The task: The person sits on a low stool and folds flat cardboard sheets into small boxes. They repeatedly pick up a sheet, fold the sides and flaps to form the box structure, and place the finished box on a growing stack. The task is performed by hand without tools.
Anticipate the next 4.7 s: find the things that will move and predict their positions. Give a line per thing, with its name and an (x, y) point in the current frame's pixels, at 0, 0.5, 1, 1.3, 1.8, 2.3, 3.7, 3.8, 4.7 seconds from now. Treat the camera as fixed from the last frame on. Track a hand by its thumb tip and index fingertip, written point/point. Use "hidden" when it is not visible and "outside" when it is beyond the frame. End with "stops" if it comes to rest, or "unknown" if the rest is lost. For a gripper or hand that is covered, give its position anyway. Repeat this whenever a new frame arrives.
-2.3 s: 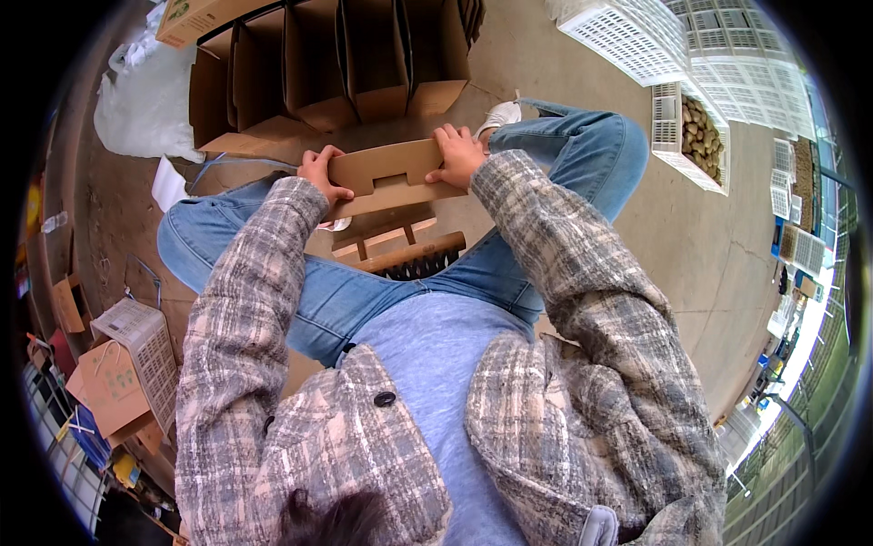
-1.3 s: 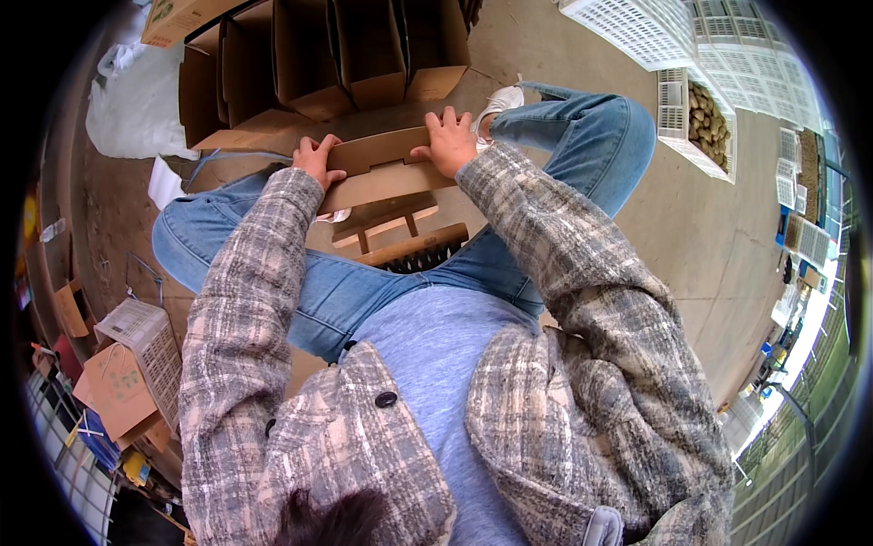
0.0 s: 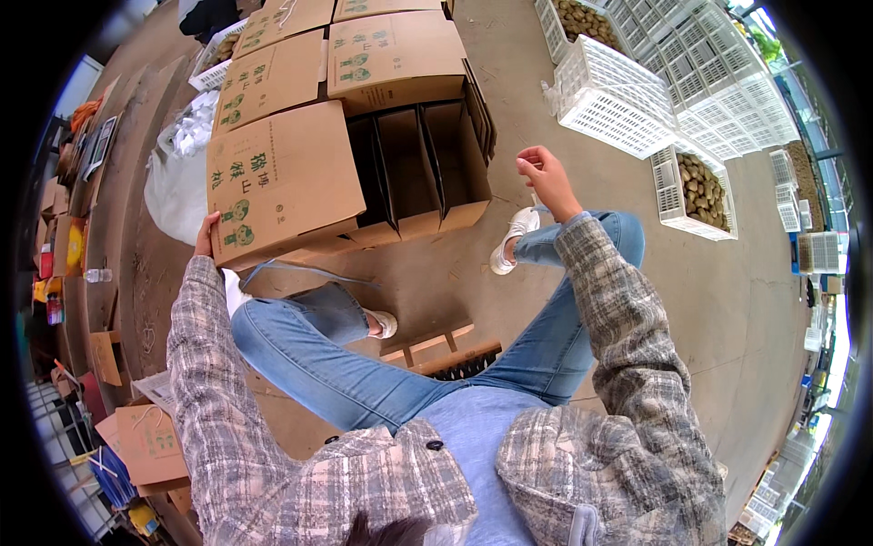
brown cardboard box with green print: (482, 109) (486, 112) (490, 101) (528, 96) (665, 186) (566, 317) (447, 255) (442, 259) (440, 253)
left hand: (213, 212)/(228, 210) (180, 217)/(188, 207) (285, 227)/(307, 201) (381, 248)/(394, 225) (527, 310)/(481, 213) (466, 382)/(419, 333) (381, 256)/(376, 271) (377, 252)/(377, 268) (380, 250)/(361, 259)
right hand: (516, 158)/(518, 157) (489, 107)/(494, 107) (502, 116)/(508, 112) (561, 99)/(566, 97) (754, 201)/(736, 191) (654, 284)/(639, 282) (474, 280)/(485, 261) (481, 277)/(492, 262) (469, 254)/(478, 245)

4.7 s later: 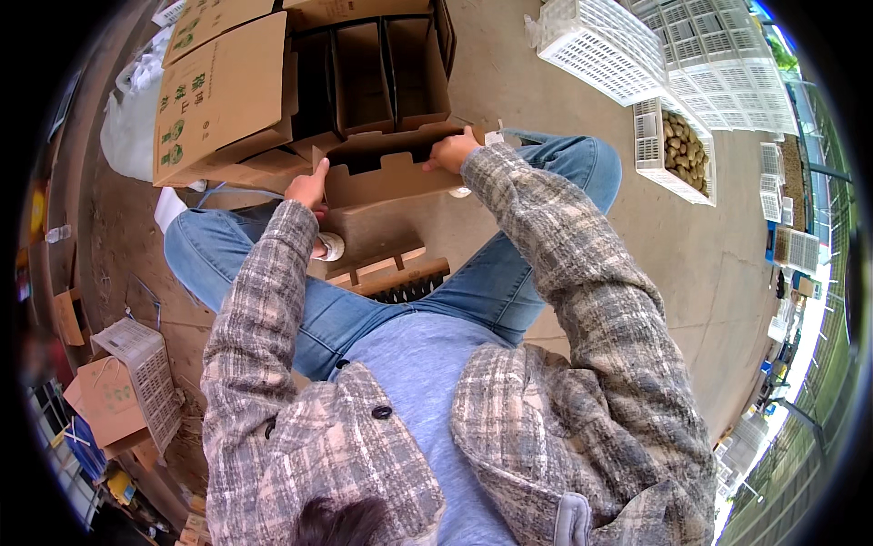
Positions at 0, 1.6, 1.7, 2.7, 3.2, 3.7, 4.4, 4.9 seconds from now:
brown cardboard box with green print: (393, 167) (405, 190) (405, 191) (411, 180) (406, 181) (410, 181) (401, 205) (407, 189)
left hand: (329, 163)/(310, 175) (368, 191)/(343, 161) (368, 192)/(343, 163) (367, 161)/(335, 167) (368, 158)/(338, 166) (367, 157)/(345, 159) (358, 192)/(359, 175) (366, 198)/(360, 163)
right hand: (425, 171)/(437, 164) (402, 203)/(425, 190) (402, 204)/(425, 192) (482, 152)/(482, 143) (438, 177)/(465, 147) (444, 179)/(467, 149) (443, 177)/(453, 167) (439, 193)/(454, 154)

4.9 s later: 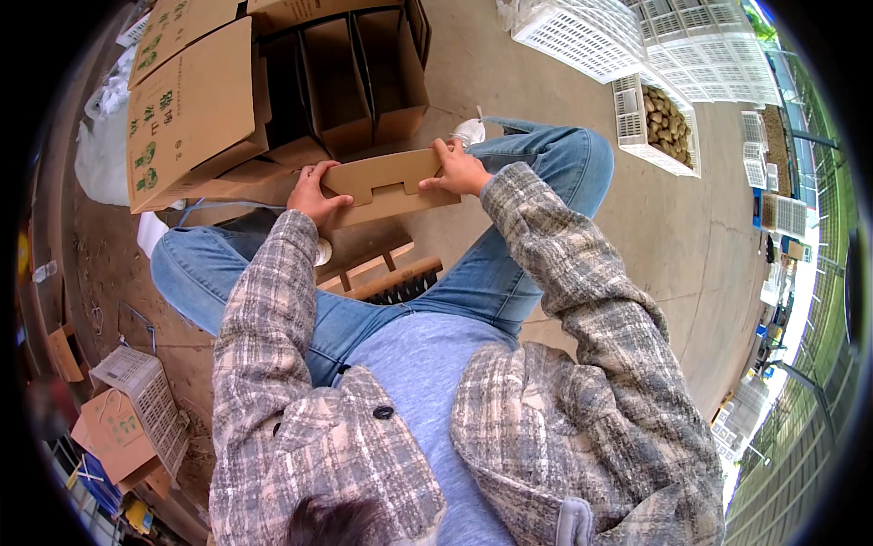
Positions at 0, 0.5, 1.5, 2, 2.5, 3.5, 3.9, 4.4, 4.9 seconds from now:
brown cardboard box with green print: (389, 187) (385, 184) (388, 178) (373, 163) (353, 60) (341, 60) (332, 54) stops
brown cardboard box with green print: hidden hidden hidden hidden hidden (414, 13) (428, 5) (475, 16) (541, 0)
left hand: (348, 201)/(338, 165) (345, 194)/(333, 163) (352, 218)/(329, 145) (334, 198)/(311, 129) (249, 105)/(264, 104) (332, 136)/(323, 75) (336, 126)/(327, 68) (368, 159)/(360, 106) (446, 107)/(453, 90)
right hand: (422, 188)/(433, 146) (415, 178)/(434, 144) (414, 156)/(423, 137) (458, 71)/(455, 75) (466, 71)/(452, 63) (419, 18)/(423, 22) (444, 19)/(448, 21) outside outside/(623, 1)

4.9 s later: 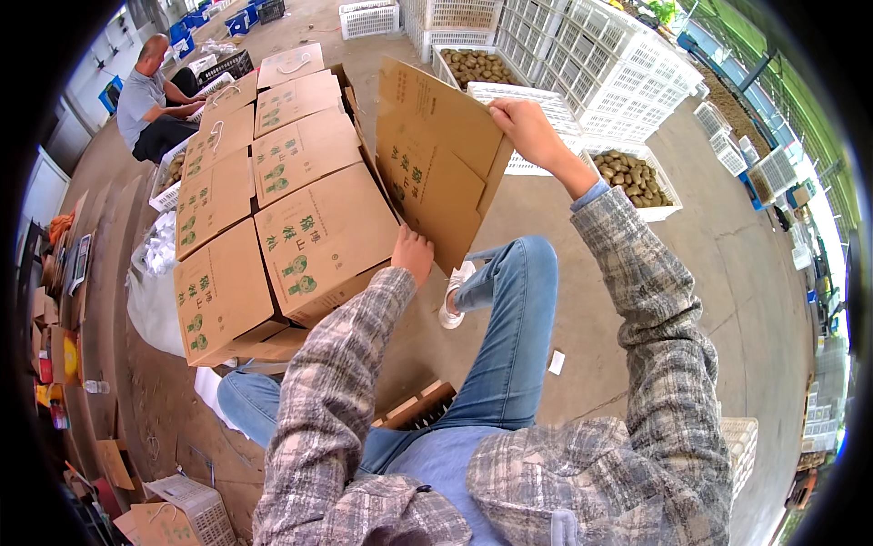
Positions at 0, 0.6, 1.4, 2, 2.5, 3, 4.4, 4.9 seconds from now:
brown cardboard box with green print: (436, 157) (484, 137) (498, 141) (544, 153) (483, 157) (386, 324) (385, 337) (393, 338)
flat brown cardboard sheet: (378, 177) (385, 204) (397, 187) (395, 223) stops
left hand: (425, 261)/(427, 244) (417, 230)/(414, 216) (414, 236)/(410, 217) (467, 275)/(409, 190) (372, 263)/(327, 222) (300, 355)/(294, 342) (347, 351)/(324, 338) (347, 359)/(347, 354)
right hand: (492, 114)/(492, 117) (541, 143)/(537, 143) (550, 161)/(550, 157) (671, 238)/(653, 221) (627, 291)/(614, 279) (503, 277)/(484, 235) (417, 311)/(410, 307) (408, 302)/(403, 298)

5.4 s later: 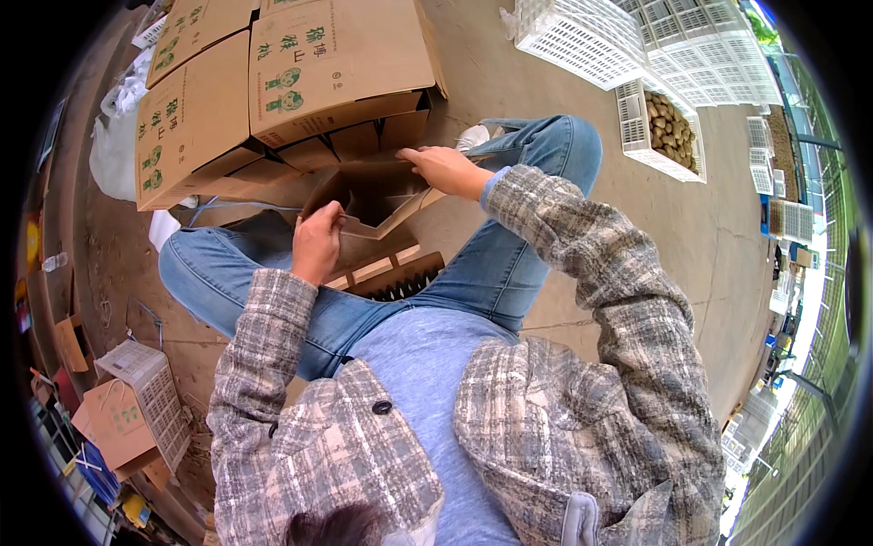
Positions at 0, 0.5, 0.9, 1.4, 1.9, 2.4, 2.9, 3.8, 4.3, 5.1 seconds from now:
brown cardboard box with green print: (375, 195) (395, 184) (410, 188) (367, 209) (381, 179) (407, 183) (398, 181) (401, 182) (407, 186) (391, 187)
left hand: (341, 220)/(339, 217) (348, 202)/(342, 203) (364, 205)/(360, 206) (345, 256)/(309, 227) (371, 214)/(304, 178) (390, 174)/(387, 129) (351, 174)/(376, 144) (353, 203)/(388, 149) (366, 217)/(394, 157) (335, 181)/(324, 141)
right hand: (419, 173)/(402, 155) (441, 192)/(433, 180) (453, 228)/(458, 219) (423, 213)/(432, 214) (443, 194)/(450, 197) (444, 203)/(450, 205) (444, 207)/(449, 211) (453, 152)/(461, 161) (435, 187)/(478, 161) (430, 192)/(471, 156)

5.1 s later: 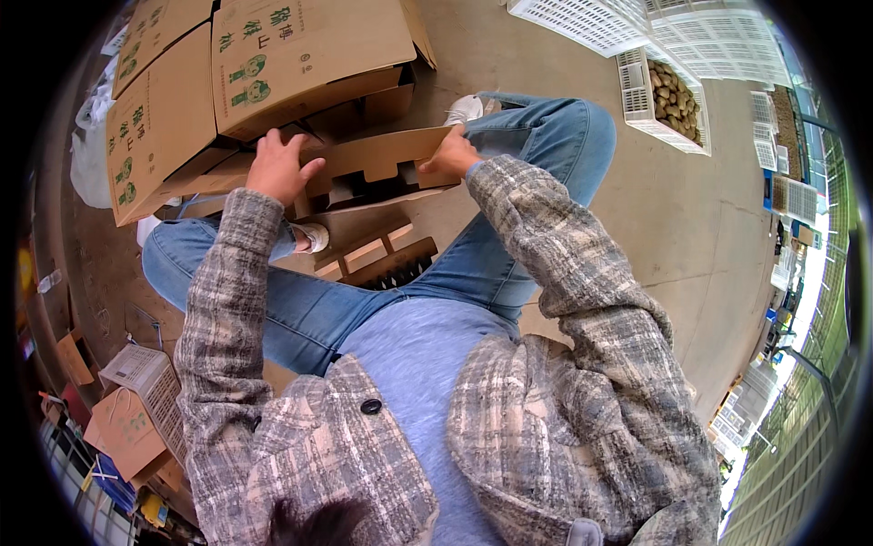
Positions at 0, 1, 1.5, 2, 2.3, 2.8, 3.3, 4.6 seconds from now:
left hand: (316, 170)/(301, 128) (342, 187)/(307, 169) (338, 187)/(296, 172) (323, 216)/(310, 157) (344, 196)/(331, 197) (343, 178)/(290, 164) (353, 193)/(314, 195) (339, 188)/(306, 187)
right hand: (420, 171)/(463, 130) (420, 174)/(459, 136) (418, 169)/(460, 135) (440, 204)/(435, 141) (405, 180)/(423, 159) (408, 156)/(455, 137) (413, 167)/(456, 149) (412, 168)/(457, 141)

